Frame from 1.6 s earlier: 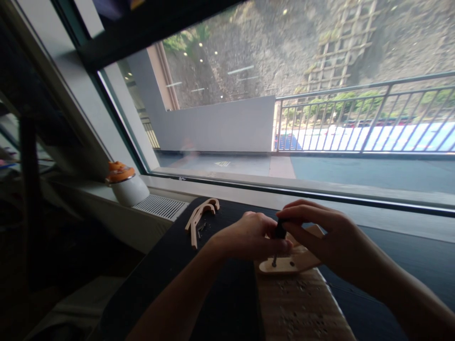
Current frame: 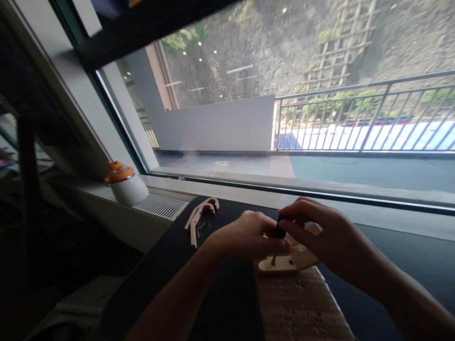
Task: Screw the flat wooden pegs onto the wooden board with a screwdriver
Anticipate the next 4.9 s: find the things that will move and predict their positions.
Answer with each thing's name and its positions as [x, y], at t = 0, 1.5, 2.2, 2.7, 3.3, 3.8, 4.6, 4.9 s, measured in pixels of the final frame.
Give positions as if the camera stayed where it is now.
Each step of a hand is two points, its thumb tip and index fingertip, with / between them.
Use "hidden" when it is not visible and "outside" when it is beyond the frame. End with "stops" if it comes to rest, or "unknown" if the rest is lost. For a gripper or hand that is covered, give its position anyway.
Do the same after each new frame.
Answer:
left hand: [291, 250]/[287, 248] [292, 252]/[285, 250] [290, 251]/[284, 249] [290, 250]/[279, 252] [289, 251]/[280, 252] [291, 252]/[279, 254] [291, 251]/[278, 253] [291, 252]/[282, 254]

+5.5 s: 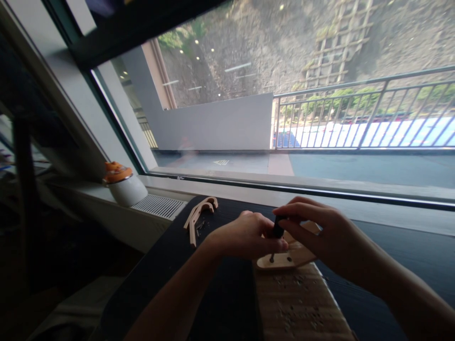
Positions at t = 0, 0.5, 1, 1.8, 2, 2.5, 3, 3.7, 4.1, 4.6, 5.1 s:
black-handled screwdriver: [277, 232] [278, 233] [279, 233] [278, 233] [278, 233] [279, 234] [278, 234] [279, 235] [280, 237] [284, 252] [287, 267]
left hand: [289, 248]/[281, 251] [289, 249]/[276, 253] [289, 249]/[282, 251] [287, 249]/[280, 251] [287, 250]/[279, 251] [289, 251]/[281, 253] [289, 249]/[279, 252] [289, 250]/[278, 254] [290, 254]/[282, 254] [272, 270]/[257, 214] [260, 278]/[258, 265]
right hand: [281, 222]/[272, 217] [281, 223]/[276, 221] [281, 220]/[274, 218] [280, 221]/[276, 217] [278, 220]/[276, 217] [281, 222]/[277, 220] [281, 221]/[276, 219] [284, 224]/[272, 222] [279, 226]/[282, 223] unknown

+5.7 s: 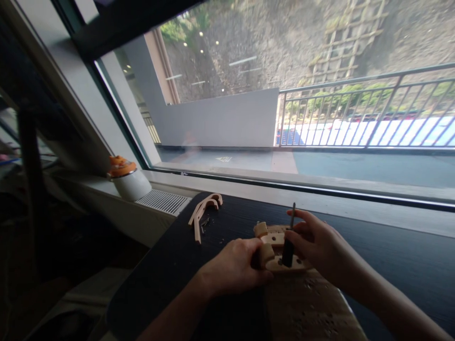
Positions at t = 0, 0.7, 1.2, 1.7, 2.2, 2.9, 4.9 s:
black-handled screwdriver: [289, 243] [287, 240] [296, 225] [288, 250] [291, 252] [296, 231] hidden
wooden board with flat pegs attached: [304, 288] [304, 288] [304, 288] [308, 303] [310, 302] [311, 306] [321, 315]
left hand: [271, 279]/[269, 265] [271, 281]/[270, 266] [273, 283]/[271, 269] [274, 292]/[275, 275] [278, 329]/[280, 257] [281, 329]/[282, 257] [289, 289]/[286, 269]
right hand: [288, 228]/[285, 213] [287, 226]/[287, 220] [291, 220]/[293, 218] [284, 234]/[286, 234] [288, 234]/[290, 234] [289, 230]/[291, 229] unknown

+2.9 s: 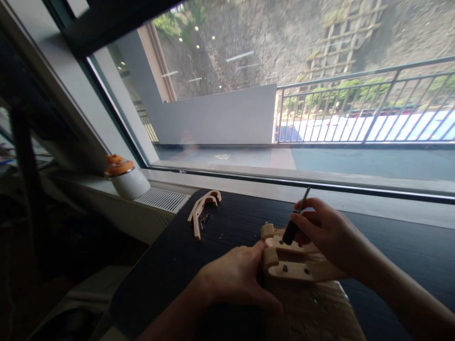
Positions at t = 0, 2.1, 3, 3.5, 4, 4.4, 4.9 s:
black-handled screwdriver: [293, 224] hidden [298, 240] [304, 217] [314, 216] [321, 219] [322, 222]
wooden board with flat pegs attached: [307, 296] [317, 304] [318, 304] [327, 283] [339, 272] [345, 273] [345, 272]
left hand: [279, 318]/[280, 251] [286, 280]/[284, 261] [289, 293]/[282, 265] [299, 256]/[292, 242] [304, 261]/[292, 248] [323, 237]/[315, 226] [328, 239]/[319, 236]

